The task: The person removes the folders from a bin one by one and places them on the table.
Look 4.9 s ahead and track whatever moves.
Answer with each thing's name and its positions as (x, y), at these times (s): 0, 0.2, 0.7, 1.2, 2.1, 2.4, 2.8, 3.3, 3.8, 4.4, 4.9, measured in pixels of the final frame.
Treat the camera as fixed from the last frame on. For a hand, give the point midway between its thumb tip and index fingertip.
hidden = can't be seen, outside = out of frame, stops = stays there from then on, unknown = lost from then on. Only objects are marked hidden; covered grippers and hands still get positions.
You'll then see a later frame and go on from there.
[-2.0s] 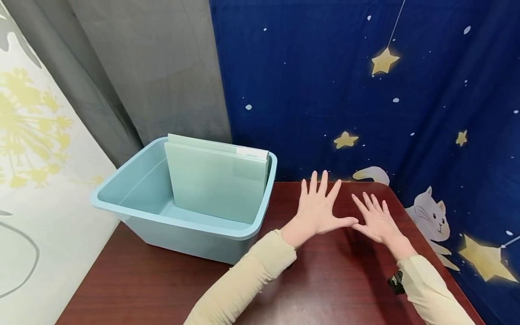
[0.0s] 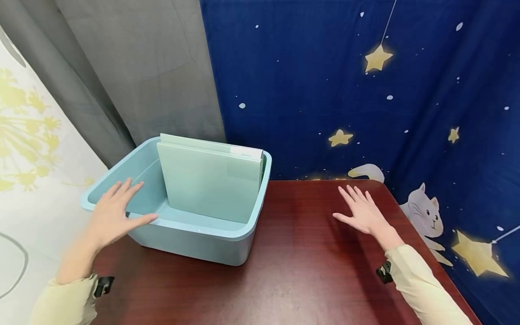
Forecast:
plain pale green folder: (209, 182) (209, 182) (209, 182) (209, 182) (209, 182) (209, 182) (209, 182) (208, 183) (209, 176) (210, 164) (212, 151)
left hand: (141, 198) (122, 194) (107, 194) stops

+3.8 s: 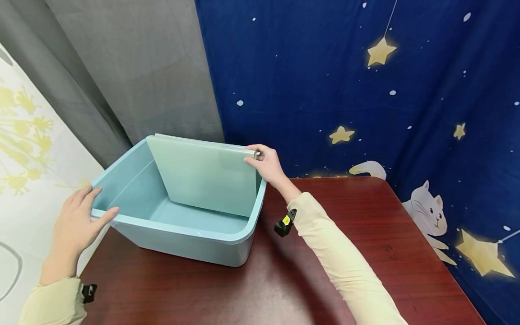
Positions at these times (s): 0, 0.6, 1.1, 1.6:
plain pale green folder: (206, 177) (206, 165) (208, 151) (212, 126)
right hand: (240, 154) (247, 137) (256, 126) (276, 108)

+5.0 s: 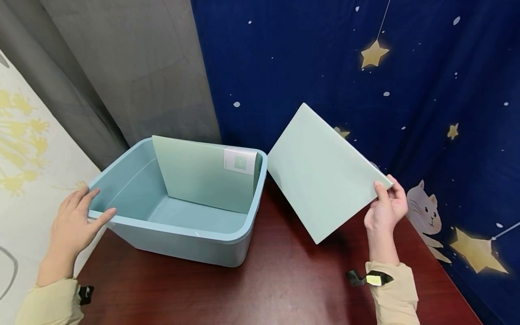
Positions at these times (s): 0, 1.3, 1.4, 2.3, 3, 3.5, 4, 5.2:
plain pale green folder: (322, 172) (310, 194) (310, 194) (304, 204) (302, 213) (302, 215) (301, 217) (302, 224)
right hand: (378, 178) (359, 197) (358, 198) (346, 211) (343, 219) (344, 223) (344, 225) (333, 206)

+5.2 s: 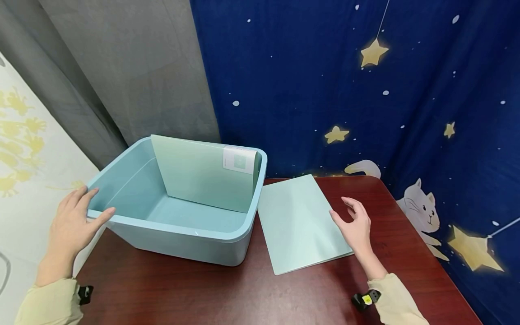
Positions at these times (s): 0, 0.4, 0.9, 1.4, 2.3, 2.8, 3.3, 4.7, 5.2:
right hand: (332, 205) (330, 199) (321, 183) (297, 164) (273, 152) (262, 150) (252, 150) (239, 156) (242, 149)

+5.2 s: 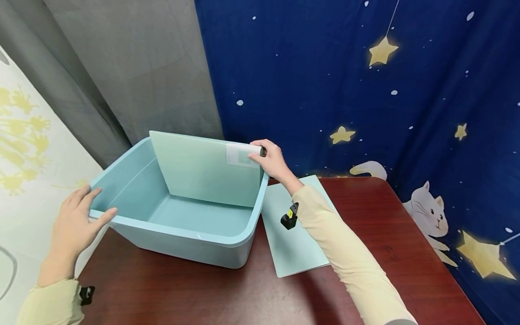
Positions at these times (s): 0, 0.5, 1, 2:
pale green folder with white label: (208, 170) (209, 157) (209, 142) (218, 103)
right hand: (245, 149) (248, 135) (257, 122) (285, 97)

